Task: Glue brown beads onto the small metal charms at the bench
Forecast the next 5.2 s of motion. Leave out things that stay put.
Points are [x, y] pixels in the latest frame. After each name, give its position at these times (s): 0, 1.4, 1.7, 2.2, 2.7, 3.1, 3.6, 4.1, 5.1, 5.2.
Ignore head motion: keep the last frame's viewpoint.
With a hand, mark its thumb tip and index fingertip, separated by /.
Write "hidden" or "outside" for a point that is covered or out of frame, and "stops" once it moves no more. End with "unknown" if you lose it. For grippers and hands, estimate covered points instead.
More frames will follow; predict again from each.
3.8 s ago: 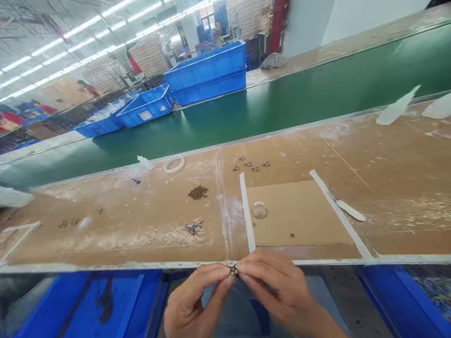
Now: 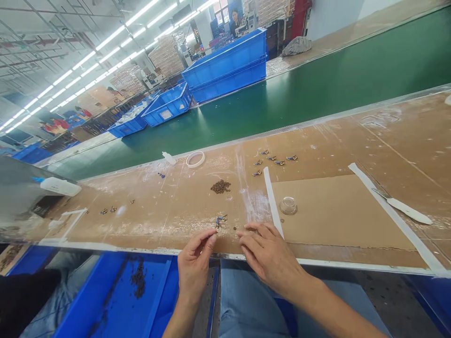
small metal charm: [217, 230] [295, 195] [301, 195] [302, 194] [230, 217] [232, 227] [234, 224] [236, 223] stops
left hand: [215, 237]/[215, 231] [289, 193]/[292, 197] [298, 193]/[298, 197] [300, 192]/[299, 197] [232, 223]/[225, 219] [231, 231]/[227, 229] [234, 227]/[231, 226] [237, 226]/[234, 227] stops
right hand: [245, 245]/[238, 243] [352, 208]/[346, 201] [352, 209]/[345, 203] [353, 209]/[347, 203] [343, 233]/[340, 226] [254, 243]/[249, 243] [257, 242]/[251, 241] [255, 243]/[250, 241] [257, 243]/[252, 243] [259, 240]/[251, 240]

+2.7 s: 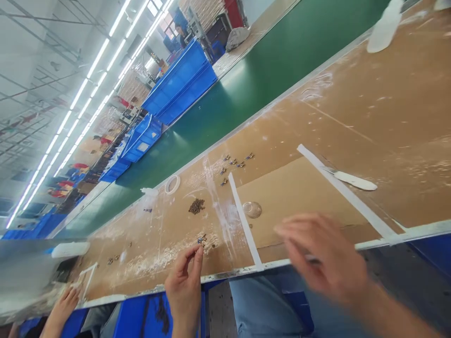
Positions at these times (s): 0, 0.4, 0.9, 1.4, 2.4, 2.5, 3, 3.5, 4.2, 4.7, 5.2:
brown bead: [214, 247] [214, 247] [214, 247] [214, 247] [214, 247] [215, 247] [219, 272] [222, 286] [224, 294] [224, 295] [226, 291]
small metal charm: [202, 243] [210, 251] [212, 246] [212, 246] [213, 244] [214, 245] [215, 271] [215, 287] [215, 295] [215, 296] [216, 292]
left hand: [202, 250]/[200, 246] [208, 255]/[207, 253] [211, 251]/[210, 249] [212, 249]/[212, 249] [211, 247]/[213, 249] [210, 250]/[213, 250] [208, 283]/[215, 279] [209, 305]/[217, 305] [206, 310]/[217, 312] [206, 307]/[216, 308] [212, 302]/[215, 300]
right hand: [284, 239]/[274, 236] [225, 265]/[221, 266] [229, 263]/[224, 262] [228, 263]/[224, 262] [229, 263]/[225, 264] [229, 261]/[223, 262] [222, 273]/[215, 275] [225, 289]/[215, 291] [226, 293]/[214, 300] [224, 294]/[214, 303] [225, 289]/[216, 290]

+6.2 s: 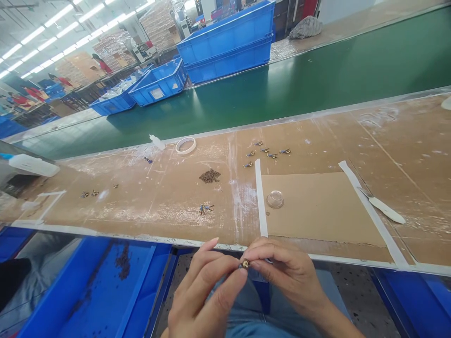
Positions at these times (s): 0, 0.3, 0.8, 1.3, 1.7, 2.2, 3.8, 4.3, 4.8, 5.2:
brown bead: [245, 264] [248, 272] [248, 274] [246, 272] [244, 266] [238, 265] hidden hidden hidden hidden
small metal charm: [245, 264] [246, 273] [247, 275] [245, 273] [242, 265] [236, 263] [238, 162] stops
brown bead: hidden hidden hidden hidden hidden hidden hidden [201, 181] [200, 189] [228, 215]
left hand: [232, 281]/[247, 280] [230, 297]/[250, 290] [230, 298]/[249, 288] [230, 297]/[248, 288] [230, 275]/[245, 282] [228, 273]/[238, 275] [192, 189]/[196, 188] [197, 181]/[200, 182] [200, 191]/[203, 194] [224, 215]/[229, 219]
right hand: [249, 264]/[244, 264] [253, 272]/[246, 271] [254, 273]/[244, 273] [253, 270]/[242, 272] [247, 265]/[242, 271] [240, 264]/[234, 266] unknown

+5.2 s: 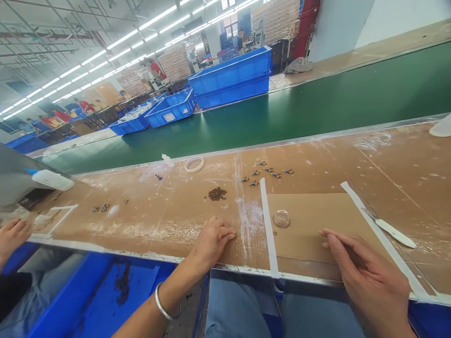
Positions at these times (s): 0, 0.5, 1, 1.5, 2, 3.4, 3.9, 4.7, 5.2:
brown bead: hidden hidden hidden [206, 199] [206, 201] [230, 240] stops
left hand: [233, 233]/[237, 237] [230, 240]/[236, 240] [233, 236]/[241, 235] [202, 200]/[206, 199] [205, 203]/[209, 206] [220, 240]/[226, 234] [207, 195]/[212, 195] [205, 195]/[209, 197] [201, 195]/[204, 200]

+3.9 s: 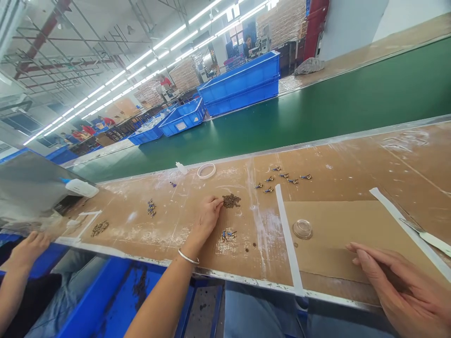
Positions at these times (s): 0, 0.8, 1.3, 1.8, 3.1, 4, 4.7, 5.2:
brown bead: hidden [220, 202] [218, 202] hidden [242, 254] stops
left hand: [221, 202]/[226, 202] [219, 202]/[223, 204] [215, 202]/[218, 207] [207, 203]/[210, 206] [235, 261]/[241, 253] [226, 235]/[226, 226] [307, 219]/[304, 218] [313, 214]/[311, 218]

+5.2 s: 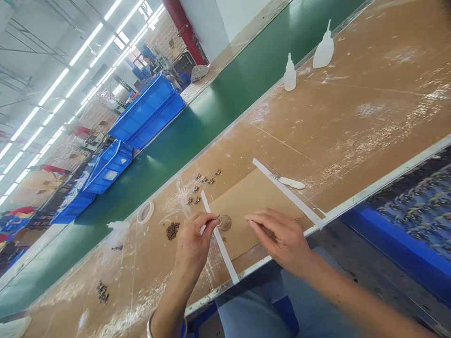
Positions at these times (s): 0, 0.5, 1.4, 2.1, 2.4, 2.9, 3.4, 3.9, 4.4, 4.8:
brown bead: [194, 284] [194, 284] [194, 284] [194, 284] [194, 284] [194, 281] [200, 294] [210, 315] [214, 319] [208, 317]
small metal charm: [219, 218] [214, 225] [189, 286] [190, 284] [190, 284] [192, 279] [192, 279] [205, 318] [208, 322] [201, 320]
left hand: [215, 218]/[218, 221] [209, 228]/[212, 231] [186, 291]/[188, 291] [187, 288]/[189, 289] [188, 287]/[190, 289] [188, 284]/[193, 286] [188, 283]/[192, 285] [202, 330]/[203, 325] [207, 333]/outside [199, 329]/[200, 328]
right hand: [255, 223]/[245, 221] [256, 223]/[246, 220] [253, 230]/[247, 228] [254, 229]/[246, 227] [254, 229]/[246, 227] [254, 228]/[244, 227] [261, 229]/[250, 224] [216, 312]/[204, 313] [220, 321]/[208, 327] [217, 321]/[201, 318]

